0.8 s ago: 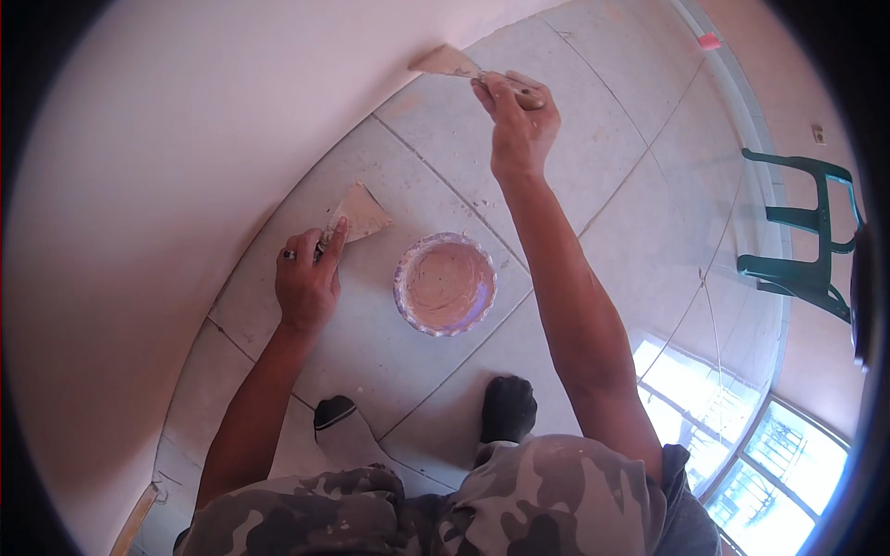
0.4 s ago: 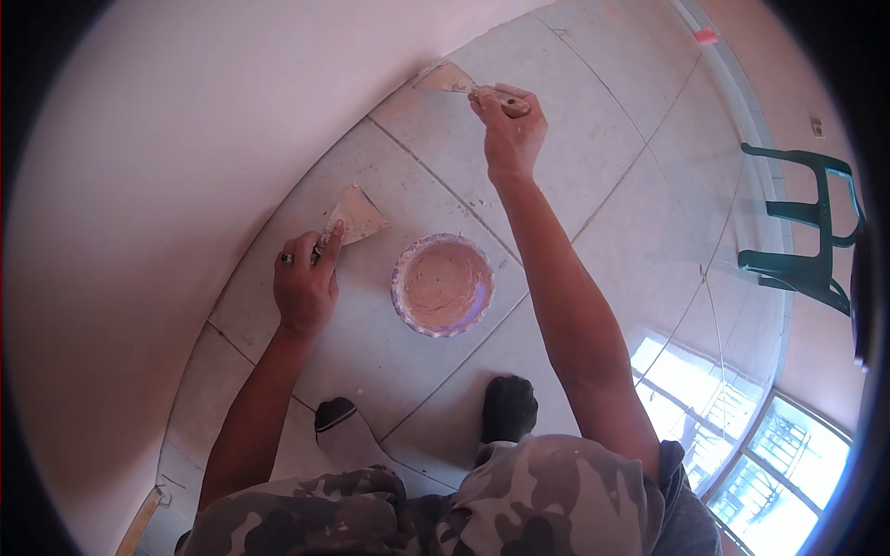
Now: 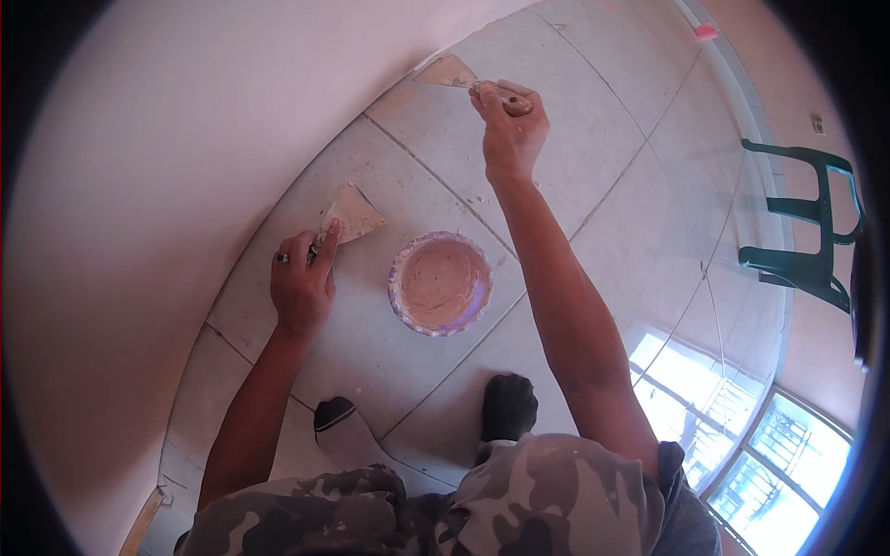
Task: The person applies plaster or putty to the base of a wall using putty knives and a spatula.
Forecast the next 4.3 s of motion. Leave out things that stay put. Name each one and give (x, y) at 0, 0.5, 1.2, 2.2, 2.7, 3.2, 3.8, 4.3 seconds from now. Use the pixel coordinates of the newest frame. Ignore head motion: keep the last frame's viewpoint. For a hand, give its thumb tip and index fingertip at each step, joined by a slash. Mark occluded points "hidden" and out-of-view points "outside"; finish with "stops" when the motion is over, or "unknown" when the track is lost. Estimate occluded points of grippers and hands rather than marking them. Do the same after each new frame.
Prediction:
metal putty knife: (473, 83) (498, 89) (457, 50) (475, 50) (473, 66) (476, 71) (486, 63) (533, 65)
right hand: (488, 85)/(496, 87) (520, 94)/(531, 95) (467, 44)/(483, 41) (492, 45)/(501, 47) (487, 63)/(499, 69) (490, 69)/(502, 73) (507, 73)/(521, 76) (565, 87)/(566, 84)

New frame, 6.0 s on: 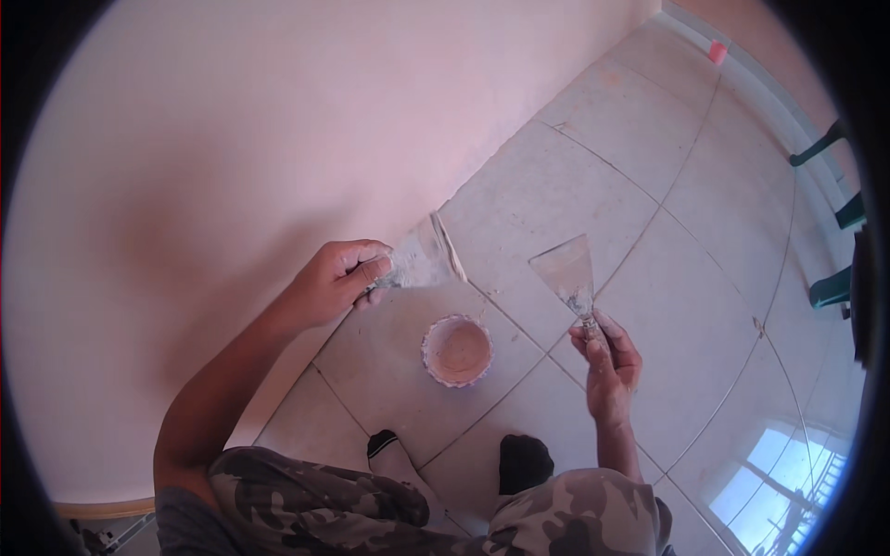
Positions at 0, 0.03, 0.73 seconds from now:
metal putty knife: (577, 296) (578, 296) (499, 313)
plaster-coated putty knife: (410, 261) (414, 253) (444, 266)
left hand: (392, 267)/(395, 285) (394, 265)/(400, 281) (420, 286)/(434, 273)
right hand: (580, 349)/(577, 324) (583, 347)/(579, 321) (515, 357)/(515, 328)

